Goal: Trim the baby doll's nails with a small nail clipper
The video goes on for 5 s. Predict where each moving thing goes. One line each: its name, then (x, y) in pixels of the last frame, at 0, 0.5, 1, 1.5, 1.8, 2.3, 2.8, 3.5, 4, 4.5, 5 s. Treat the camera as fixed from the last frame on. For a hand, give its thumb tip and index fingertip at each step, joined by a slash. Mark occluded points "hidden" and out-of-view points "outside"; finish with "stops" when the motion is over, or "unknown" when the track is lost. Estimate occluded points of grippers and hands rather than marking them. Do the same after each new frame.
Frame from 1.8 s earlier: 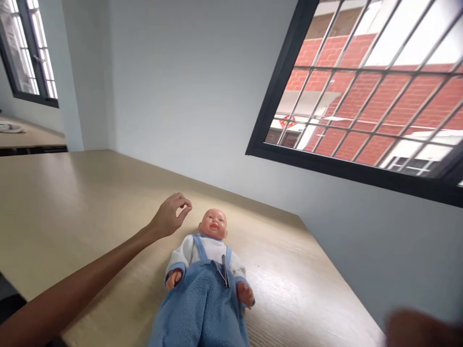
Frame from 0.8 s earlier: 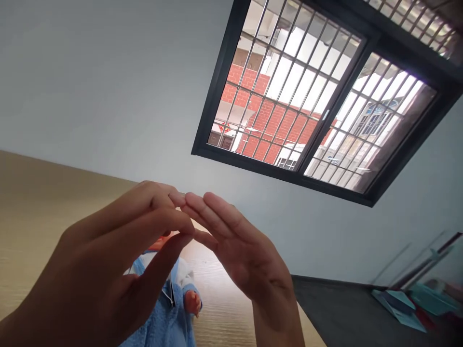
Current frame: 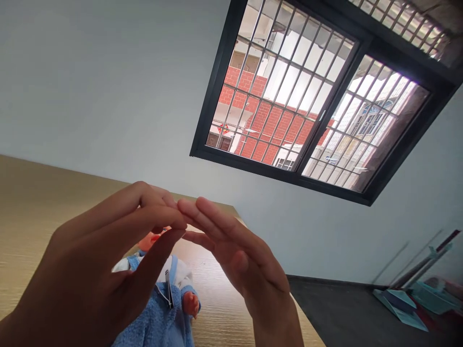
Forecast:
right hand: (239, 251)/(201, 203) (230, 248)/(204, 210) (234, 248)/(200, 216) (228, 251)/(191, 222) (225, 250)/(188, 224) (228, 250)/(192, 227) (231, 252)/(192, 230) (233, 253)/(190, 238) (226, 252)/(191, 239) (232, 252)/(194, 241) (226, 243)/(194, 223)

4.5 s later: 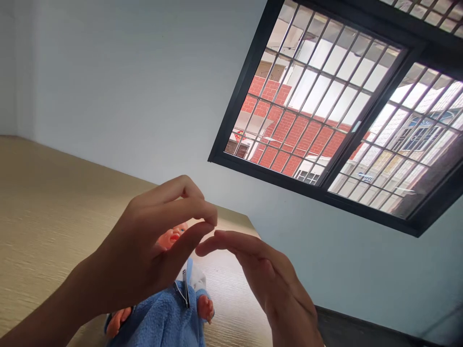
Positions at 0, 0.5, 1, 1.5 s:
left hand: (206, 221)/(212, 232) (214, 242)/(222, 239) (220, 239)/(221, 252) (216, 228)/(217, 245)
right hand: (263, 254)/(224, 238) (256, 245)/(223, 221) (243, 247)/(220, 218) (245, 248)/(221, 217)

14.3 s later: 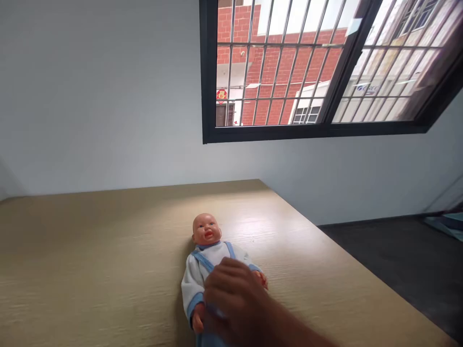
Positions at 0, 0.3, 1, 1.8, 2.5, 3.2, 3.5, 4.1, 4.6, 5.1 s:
small metal nail clipper: hidden (231, 278) (202, 240) (206, 271) (204, 277) (206, 281) (206, 282) (203, 293) (204, 293) (207, 292)
baby doll in blue overalls: (208, 270) (217, 312) (217, 290) (222, 283) (220, 303) stops
right hand: (195, 309)/(209, 317) (223, 289)/(224, 270) (209, 239)/(207, 228) (207, 279)/(204, 259) (209, 282)/(202, 267) (210, 286)/(206, 268) (213, 288)/(204, 270) (208, 297)/(200, 289) (208, 296)/(203, 285) (209, 295)/(205, 279)

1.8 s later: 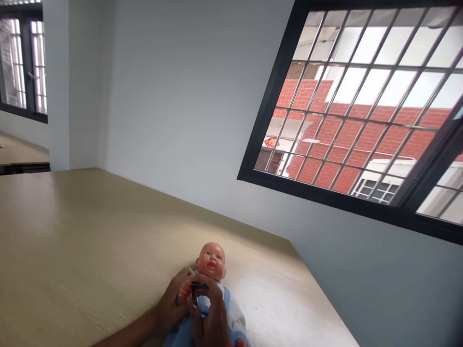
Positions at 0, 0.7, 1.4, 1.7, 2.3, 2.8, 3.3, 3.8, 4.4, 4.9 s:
small metal nail clipper: (197, 291) (193, 293) (193, 299) (193, 299) (187, 305) (187, 306) (190, 308) (187, 309) stops
baby doll in blue overalls: (206, 313) (196, 334) (194, 334) (194, 335) (193, 336) (193, 338) (194, 338) (194, 339) (193, 340) (197, 345)
left hand: (195, 298)/(196, 295) (196, 300)/(193, 298) (198, 301)/(194, 298) (197, 300)/(193, 298) (194, 303)/(189, 300) (196, 302)/(188, 301) (196, 301)/(189, 300) stops
right hand: (194, 300)/(199, 278) (195, 301)/(195, 281) (195, 307)/(198, 285) (196, 308)/(196, 285) (189, 314)/(186, 299) (189, 313)/(190, 296) (191, 314)/(194, 293) (190, 315)/(187, 304) (186, 319)/(184, 306) (186, 316)/(183, 303)

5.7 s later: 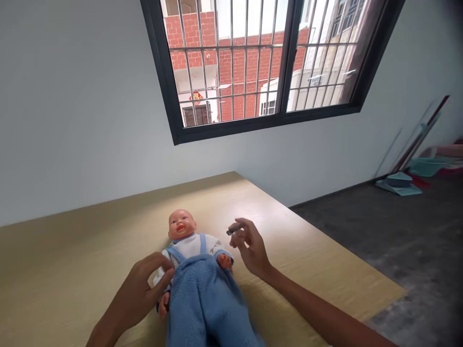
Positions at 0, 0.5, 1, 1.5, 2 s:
small metal nail clipper: (235, 228) (240, 238) (223, 236) (222, 245) (231, 242)
left hand: (176, 271)/(173, 279) (230, 254)/(230, 259) (227, 246)/(225, 255) (226, 249)/(225, 259) (225, 246)/(226, 255)
right hand: (233, 233)/(235, 223) (238, 240)/(239, 227) (224, 247)/(224, 227) (222, 252)/(215, 237) (225, 253)/(227, 234)

